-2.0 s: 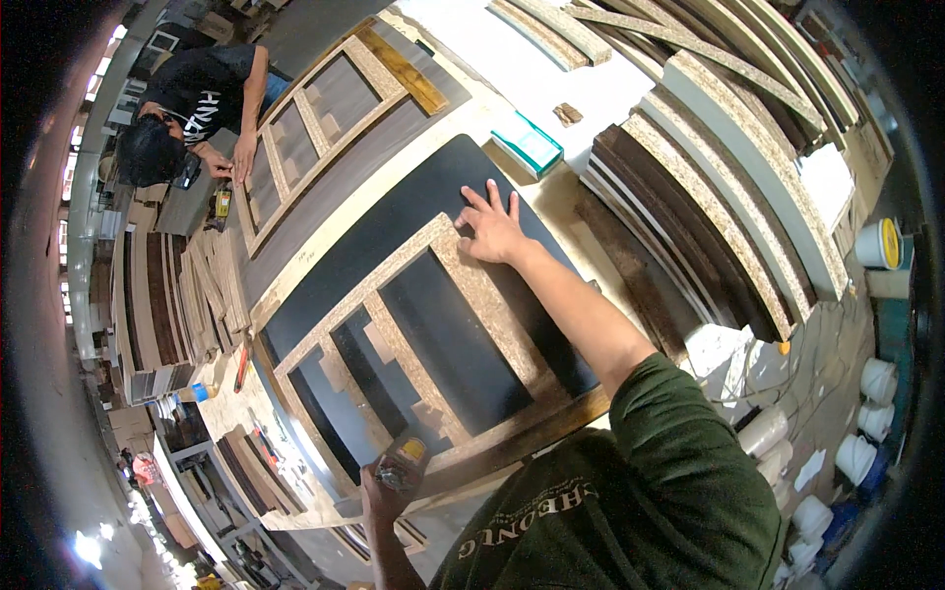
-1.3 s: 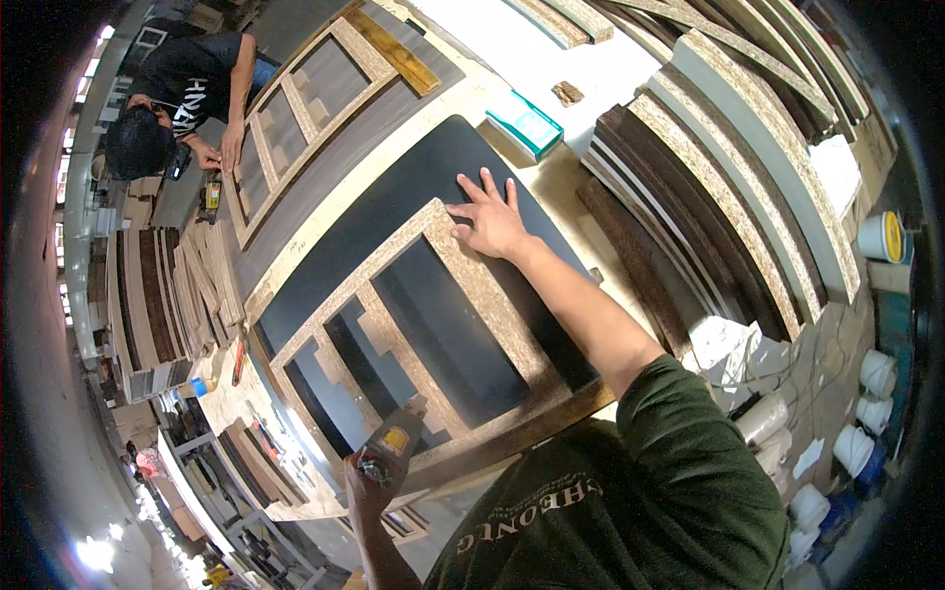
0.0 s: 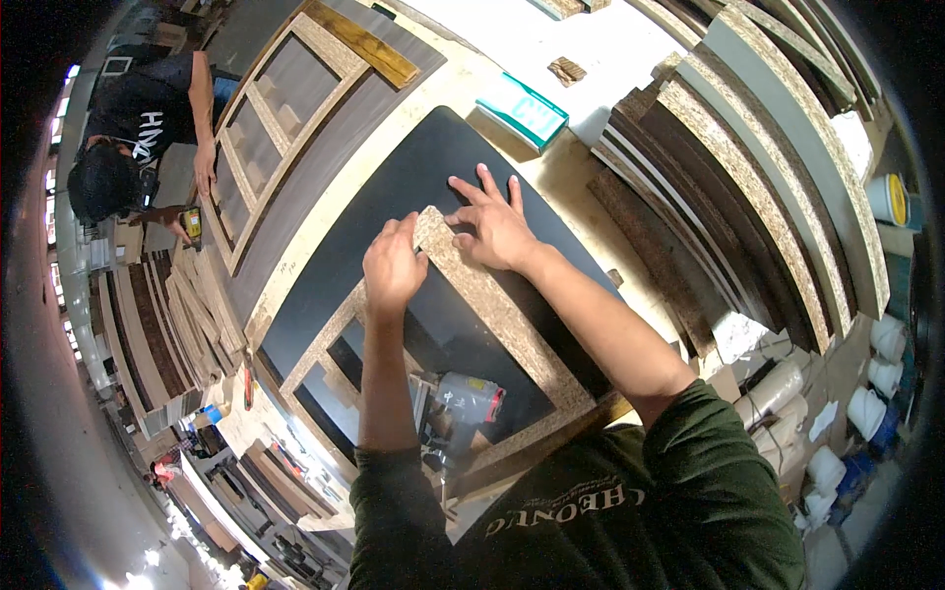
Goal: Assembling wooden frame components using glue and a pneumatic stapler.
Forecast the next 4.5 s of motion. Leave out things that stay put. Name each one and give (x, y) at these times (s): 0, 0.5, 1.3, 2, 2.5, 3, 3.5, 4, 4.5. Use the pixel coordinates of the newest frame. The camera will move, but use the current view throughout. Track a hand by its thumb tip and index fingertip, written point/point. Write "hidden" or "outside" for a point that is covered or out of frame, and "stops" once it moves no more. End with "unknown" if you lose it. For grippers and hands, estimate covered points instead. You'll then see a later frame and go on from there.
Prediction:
gray pneumatic stapler: (456, 403) (456, 403) (456, 403) (441, 411) (350, 287) (375, 256) (381, 249) (388, 242) (364, 335)
left hand: (420, 255)/(413, 216) (416, 248)/(411, 217) (412, 262)/(403, 223) (459, 425)/(431, 403) (369, 313)/(359, 302) (383, 275)/(375, 268) (387, 274)/(377, 266) (399, 264)/(389, 253) (377, 348)/(367, 336)
right hand: (462, 242)/(451, 224) (462, 241)/(450, 223) (452, 249)/(424, 207) (456, 241)/(431, 199) stops

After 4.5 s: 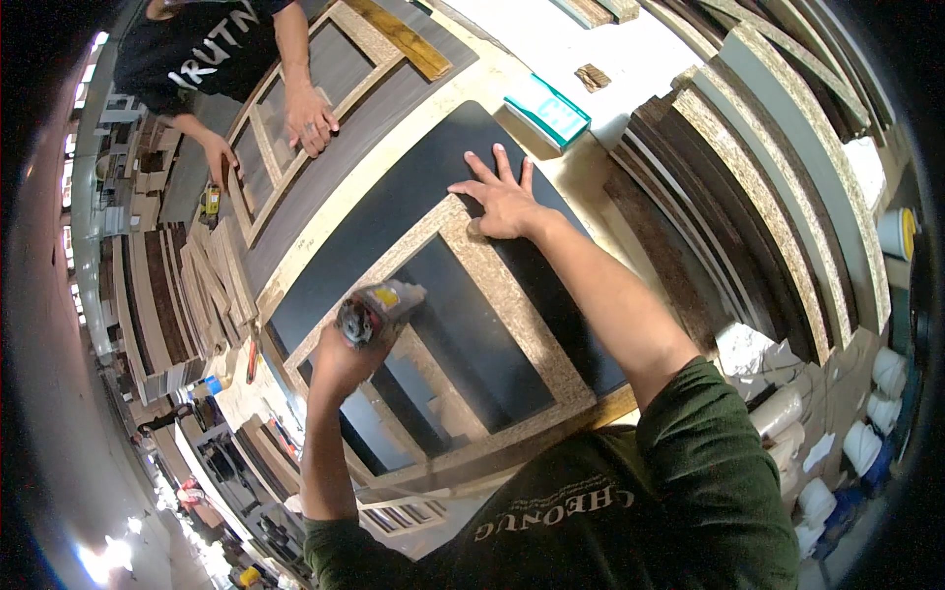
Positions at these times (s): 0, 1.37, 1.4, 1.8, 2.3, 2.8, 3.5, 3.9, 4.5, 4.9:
gray pneumatic stapler: (375, 311) (326, 478) stops
particleboard frame with two crossbars: (409, 345) (410, 355) (409, 355) (302, 334) (358, 307) (400, 343) (400, 350) (403, 364) stops
left hand: (386, 327)/(377, 315) (353, 413)/(330, 420) (353, 413)/(331, 419) (261, 428)/(241, 437) (277, 400)/(271, 386) (344, 439)/(352, 428) (350, 441)/(356, 440) (371, 448)/(364, 455) (376, 445)/(353, 448) (383, 447)/(359, 449)
right hand: (479, 233)/(453, 190) (529, 287)/(549, 271) (530, 287)/(550, 273) (490, 221)/(532, 166) (534, 200)/(521, 177) (562, 301)/(568, 279) (556, 297)/(583, 278) (552, 312)/(574, 298) (568, 338)/(589, 302) (573, 323)/(594, 292)

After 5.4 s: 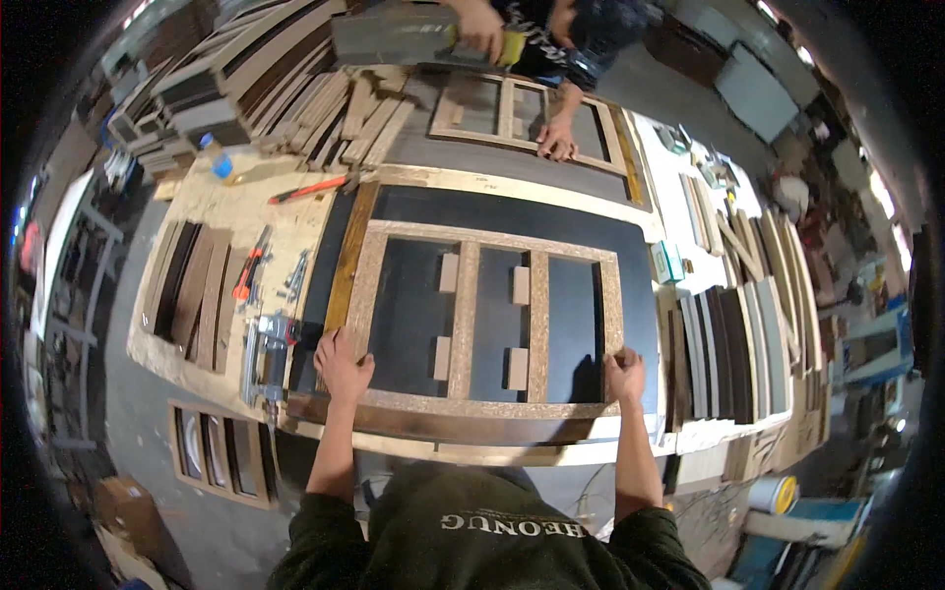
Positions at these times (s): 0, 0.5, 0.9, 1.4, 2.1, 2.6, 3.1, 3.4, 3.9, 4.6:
gray pneumatic stapler: (269, 351) (269, 351) (269, 351) (273, 338) (271, 379) (310, 395) (312, 397) (315, 395) (319, 400) (326, 425)
left hand: (366, 358)/(341, 328) (357, 334)/(336, 308) (363, 338)/(340, 310) (285, 361)/(258, 341) (270, 406)/(273, 384) (301, 417)/(295, 383) (298, 414)/(298, 381) (301, 414)/(308, 385) (306, 416)/(304, 388) (330, 446)/(321, 429)
right hand: (604, 356)/(621, 350) (597, 290)/(613, 285) (563, 301)/(592, 278) (378, 409)/(368, 351) (369, 410)/(362, 355) (367, 411)/(362, 357) (366, 411)/(361, 357) (366, 412)/(360, 358) (365, 409)/(360, 358) (440, 420)/(437, 361)

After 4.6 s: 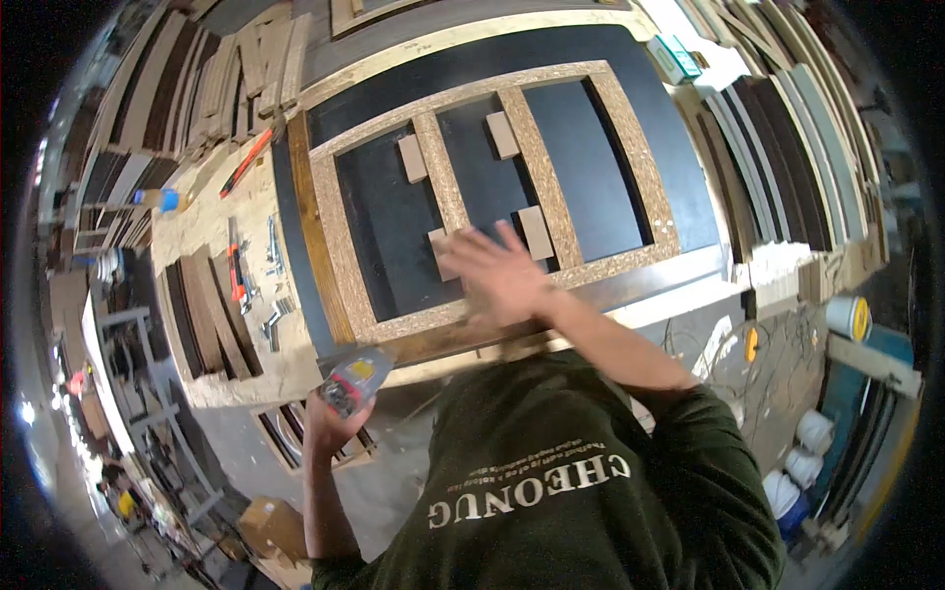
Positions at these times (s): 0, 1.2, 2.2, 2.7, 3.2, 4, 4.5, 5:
gray pneumatic stapler: (354, 381) (442, 323) (501, 307) (532, 295) (535, 299) (537, 294) (613, 271) (641, 260)
left hand: (369, 398)/(355, 383) (436, 350)/(421, 318) (499, 335)/(482, 307) (520, 321)/(512, 285) (529, 330)/(513, 293) (530, 326)/(518, 294) (614, 302)/(588, 274) (637, 285)/(623, 259)
right hand: (474, 320)/(443, 257) (508, 310)/(476, 254) (588, 285)/(564, 225) (586, 288)/(560, 234) (584, 287)/(559, 233) (605, 281)/(588, 219) (668, 263)/(656, 206) (667, 265)/(653, 210)

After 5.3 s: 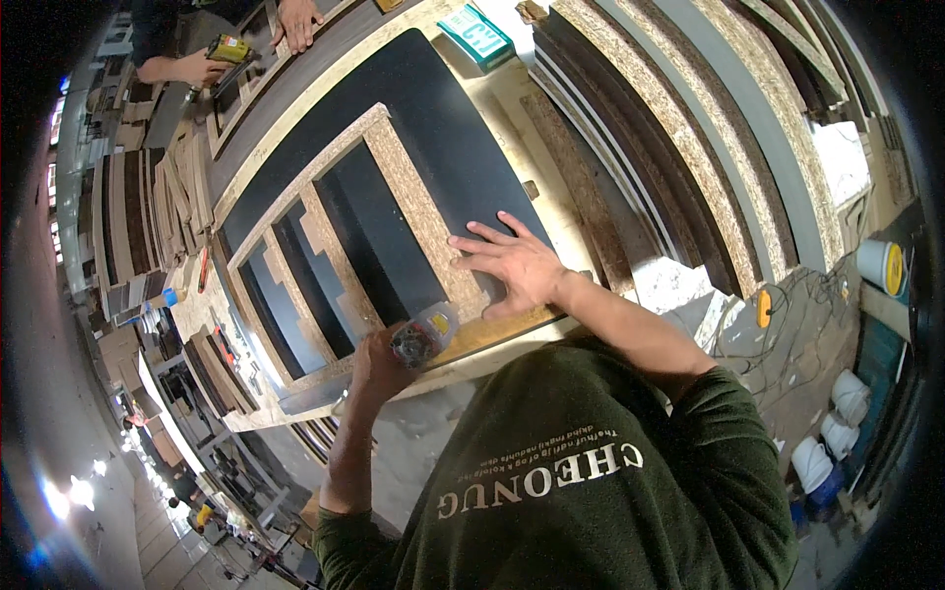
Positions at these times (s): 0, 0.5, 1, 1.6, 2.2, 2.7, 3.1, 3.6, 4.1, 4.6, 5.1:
gray pneumatic stapler: (422, 336) (425, 337) (427, 334) (211, 308) (215, 292) (221, 289) (220, 289) (224, 284) (229, 260) (245, 245) (247, 244)
left hand: (427, 357)/(415, 333) (437, 354)/(422, 330) (426, 353)/(413, 331) (219, 326)/(212, 316) (220, 301)/(215, 294) (225, 301)/(222, 295) (224, 299)/(220, 293) (226, 297)/(223, 291) (230, 277)/(226, 266) (246, 260)/(244, 252) (251, 262)/(248, 241)
right hand: (490, 314)/(459, 263) (489, 316)/(457, 266) (482, 304)/(451, 252) (397, 139)/(400, 98) (421, 114)/(439, 81) unknown

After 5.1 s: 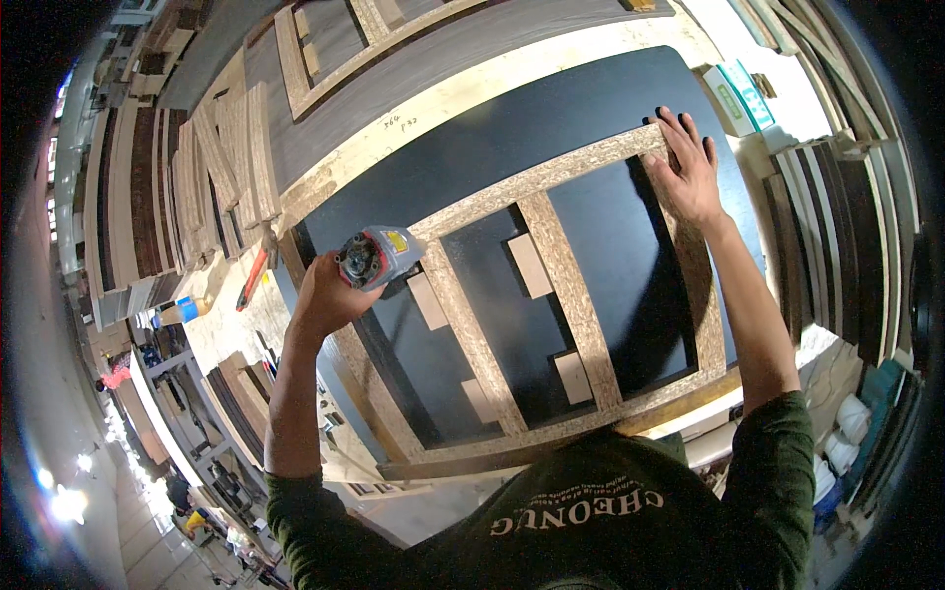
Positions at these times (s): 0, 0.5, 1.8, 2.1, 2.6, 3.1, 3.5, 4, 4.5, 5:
gray pneumatic stapler: (376, 258) (380, 253) (466, 197) (473, 190) (515, 170) (594, 134) (590, 132) (595, 126) (425, 351) (312, 377)
particleboard frame with two crossbars: (505, 302) (505, 302) (505, 302) (505, 302) (505, 302) (505, 302) (505, 302) (505, 302) (505, 302) (527, 326)
left hand: (385, 289)/(375, 253) (392, 282)/(380, 249) (469, 225)/(462, 203) (478, 222)/(469, 201) (523, 211)/(509, 183) (602, 168)/(582, 148) (592, 166)/(576, 137) (600, 164)/(587, 128) (442, 375)/(422, 343) (329, 387)/(310, 381)
right hand: (648, 158)/(657, 120) (652, 161)/(651, 120) (653, 162)/(643, 117) (653, 164)/(643, 117) (651, 163)/(643, 117) (653, 198)/(636, 138) (652, 196)/(637, 138) (651, 196)/(646, 128) (650, 191)/(645, 117) (690, 220)/(715, 154)

